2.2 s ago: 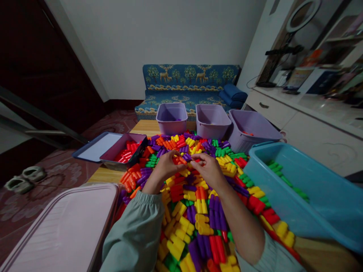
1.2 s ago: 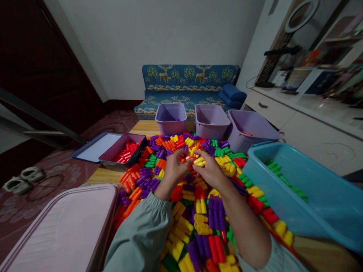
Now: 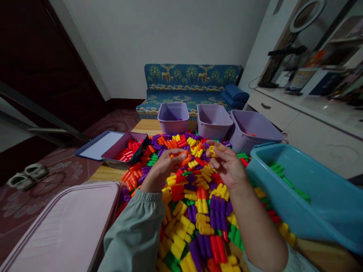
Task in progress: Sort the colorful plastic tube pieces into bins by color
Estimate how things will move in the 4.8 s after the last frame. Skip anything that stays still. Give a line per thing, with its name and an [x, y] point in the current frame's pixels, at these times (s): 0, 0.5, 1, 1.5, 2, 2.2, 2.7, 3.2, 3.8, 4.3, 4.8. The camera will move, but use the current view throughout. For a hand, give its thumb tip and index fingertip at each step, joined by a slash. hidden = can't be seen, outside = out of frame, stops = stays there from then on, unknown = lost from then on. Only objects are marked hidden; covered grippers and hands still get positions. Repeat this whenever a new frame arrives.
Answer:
bunch of orange tube pieces: [183, 158] [189, 158] [198, 154] [191, 159] [197, 158] [196, 159] [192, 158] [193, 157] [194, 157] stops
left hand: [190, 155]/[188, 156] [193, 153]/[191, 156] [179, 143]/[188, 143] [192, 155]/[192, 146] [195, 156]/[192, 153] [196, 157]/[193, 154] [194, 155]/[190, 153] stops
right hand: [211, 150]/[206, 144] [190, 160]/[190, 159] [202, 153]/[200, 152] [193, 160]/[193, 160] [202, 154]/[206, 156] [200, 154]/[203, 155] [194, 156]/[193, 155] [192, 158]/[193, 162] [191, 159]/[191, 159] [190, 158]/[191, 158] [194, 155]/[198, 155]

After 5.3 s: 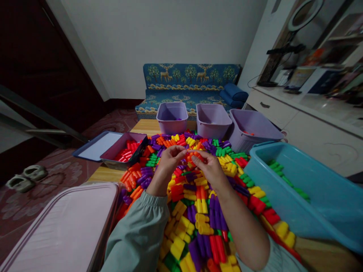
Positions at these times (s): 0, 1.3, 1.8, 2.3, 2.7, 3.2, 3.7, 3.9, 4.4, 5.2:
left hand: [192, 151]/[186, 152] [180, 163]/[179, 158] [179, 174]/[178, 161] [180, 171]/[183, 165] [181, 197]/[184, 178] [178, 182]/[187, 177] [184, 156]/[184, 152] [178, 165]/[178, 162] [186, 192]/[195, 172] [192, 184]/[192, 166]
right hand: [192, 155]/[188, 151] [245, 125]/[246, 122] [201, 164]/[201, 160] [200, 170]/[196, 158] [200, 188]/[190, 171] [196, 184]/[187, 169] [193, 164]/[194, 151] [205, 164]/[202, 158] [211, 170]/[211, 160] [202, 174]/[201, 162]

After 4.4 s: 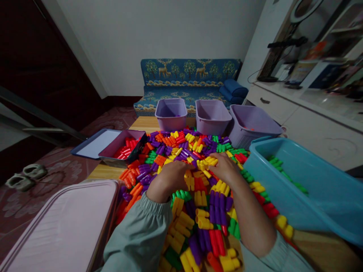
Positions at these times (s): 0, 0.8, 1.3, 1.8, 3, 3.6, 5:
bunch of yellow tube pieces: [208, 163] [203, 165] [197, 156] [193, 154] [191, 152] [188, 151] [178, 154]
left hand: [185, 188]/[194, 168] [192, 180]/[191, 162] [191, 162]/[192, 153] [192, 157]/[195, 147] [191, 155]/[193, 152] [175, 139]/[190, 141] [177, 144]/[184, 142]
right hand: [211, 166]/[210, 156] [202, 170]/[200, 158] [194, 162]/[194, 154] [196, 159]/[191, 149] [198, 150]/[195, 148] [204, 147]/[203, 145] [192, 157]/[188, 155]

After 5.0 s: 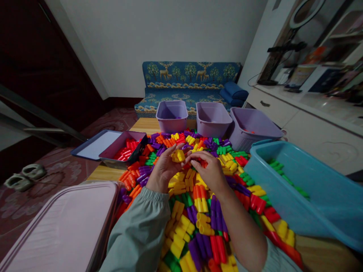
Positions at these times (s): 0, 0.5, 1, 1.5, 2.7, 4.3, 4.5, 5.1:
bunch of yellow tube pieces: [178, 156] [173, 157] [174, 158] [174, 158] [186, 155] hidden [188, 140] [203, 113]
left hand: [178, 146]/[184, 144] [179, 146]/[179, 146] [181, 147]/[181, 146] [181, 147]/[181, 146] [196, 157]/[196, 152] unknown
right hand: [193, 160]/[188, 157] [185, 181]/[178, 182] [188, 179]/[181, 176] [187, 182]/[179, 173] [193, 160]/[189, 155] [198, 160]/[195, 158] stops

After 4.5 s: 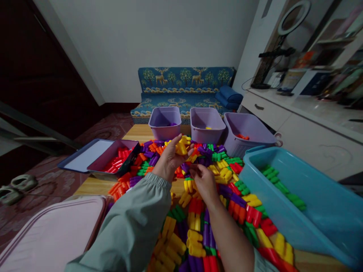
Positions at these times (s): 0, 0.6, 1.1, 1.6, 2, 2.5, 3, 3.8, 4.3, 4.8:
bunch of yellow tube pieces: [181, 148] [196, 120] [207, 129] [207, 129] [207, 129] [207, 129] [207, 129] hidden hidden hidden
bunch of purple tube pieces: hidden hidden hidden hidden hidden [186, 170] [188, 173] [184, 165] [180, 163] [172, 164]
left hand: [183, 136]/[186, 137] [188, 104]/[196, 109] [202, 114]/[203, 112] [178, 166]/[178, 159] [180, 178]/[183, 160] [183, 173]/[185, 164] [170, 169]/[163, 158] [185, 167]/[182, 158] [178, 164]/[177, 155] [169, 160]/[167, 159]
right hand: [191, 170]/[189, 167] [190, 170]/[188, 169] [191, 170]/[188, 168] [192, 170]/[189, 166] [188, 180]/[181, 164] [190, 176]/[188, 171] [189, 177]/[186, 170] [187, 169]/[188, 166] [187, 172]/[184, 171] [189, 173]/[184, 168]

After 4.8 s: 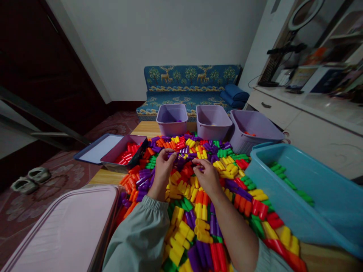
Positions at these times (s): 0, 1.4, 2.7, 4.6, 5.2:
bunch of purple tube pieces: [179, 158] [179, 159] [183, 167] [171, 125] hidden
left hand: [177, 154]/[175, 153] [177, 153]/[181, 158] [185, 152]/[197, 155] [167, 118]/[170, 116] [181, 110]/[181, 110]

